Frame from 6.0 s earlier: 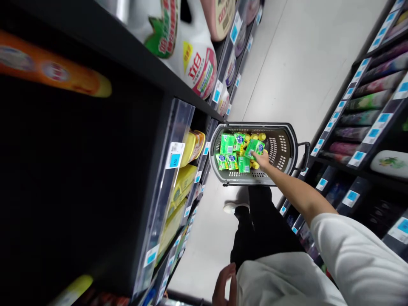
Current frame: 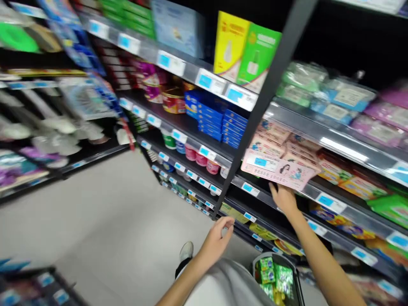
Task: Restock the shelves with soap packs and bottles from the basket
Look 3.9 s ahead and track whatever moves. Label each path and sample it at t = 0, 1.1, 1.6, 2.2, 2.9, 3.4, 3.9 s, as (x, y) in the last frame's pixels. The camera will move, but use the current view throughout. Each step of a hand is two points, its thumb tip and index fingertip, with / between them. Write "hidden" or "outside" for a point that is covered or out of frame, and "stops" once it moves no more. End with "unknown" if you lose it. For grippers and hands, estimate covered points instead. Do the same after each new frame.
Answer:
green soap pack: hidden (268, 296) (264, 291) outside (284, 303) (278, 292) (285, 232)
right hand: (270, 182)/(271, 175) outside (255, 298)/(264, 286) outside outside/(275, 285) outside/(268, 261) (299, 269)/(283, 248)

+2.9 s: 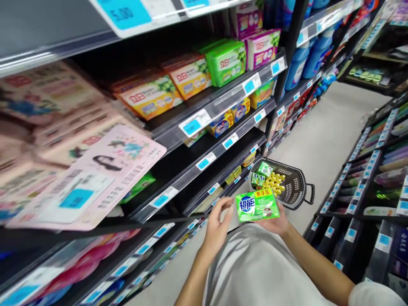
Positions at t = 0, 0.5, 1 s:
green soap pack: (256, 206) (238, 228) (198, 194)
left hand: (232, 208)/(233, 200) (238, 243)/(241, 203) (202, 210)/(187, 183)
right hand: (275, 199)/(249, 202) (255, 216)/(229, 207) (237, 187)/(226, 186)

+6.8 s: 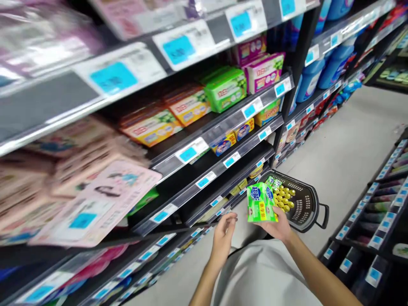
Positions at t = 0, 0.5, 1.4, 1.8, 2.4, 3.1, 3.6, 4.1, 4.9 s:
green soap pack: (261, 203) (199, 273) outside outside (139, 204) (128, 212) hidden hidden hidden
left hand: (234, 218)/(236, 216) (225, 257)/(217, 220) (194, 245)/(167, 233) (165, 267)/(144, 255) (166, 281)/(161, 263) (174, 265)/(173, 248) (174, 269)/(172, 254) (177, 266)/(175, 252) (198, 261)/(196, 248)
right hand: (269, 205)/(254, 203) (239, 228)/(234, 223) (198, 237)/(162, 232) (181, 198)/(143, 204) (171, 172)/(171, 161) (158, 176)/(156, 165) (154, 190)/(145, 176) unknown

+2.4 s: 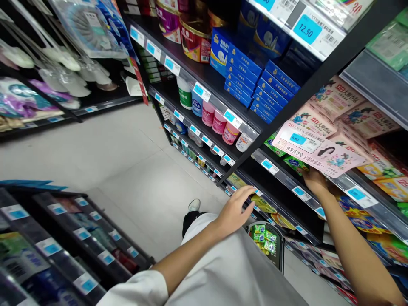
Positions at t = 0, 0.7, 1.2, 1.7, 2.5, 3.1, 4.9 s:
green soap pack: (258, 232) (258, 232) (258, 232) (258, 232) (258, 232) (258, 232) (269, 248)
left hand: (253, 202)/(257, 191) (259, 202)/(264, 194) (252, 200)/(256, 193) (252, 201)/(255, 194) (253, 215)/(258, 209) (264, 238)/(264, 233) (250, 251)/(243, 244)
right hand: (299, 166)/(303, 161) (298, 159)/(299, 152) (282, 157)/(288, 146) unknown

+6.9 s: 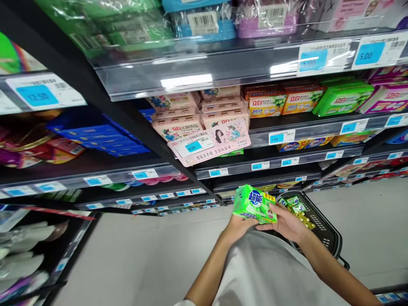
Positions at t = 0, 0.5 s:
green soap pack: (255, 205) (258, 191)
left hand: (259, 220)/(258, 208) (216, 178)/(213, 170)
right hand: (267, 204)/(260, 203) (269, 190)/(267, 189)

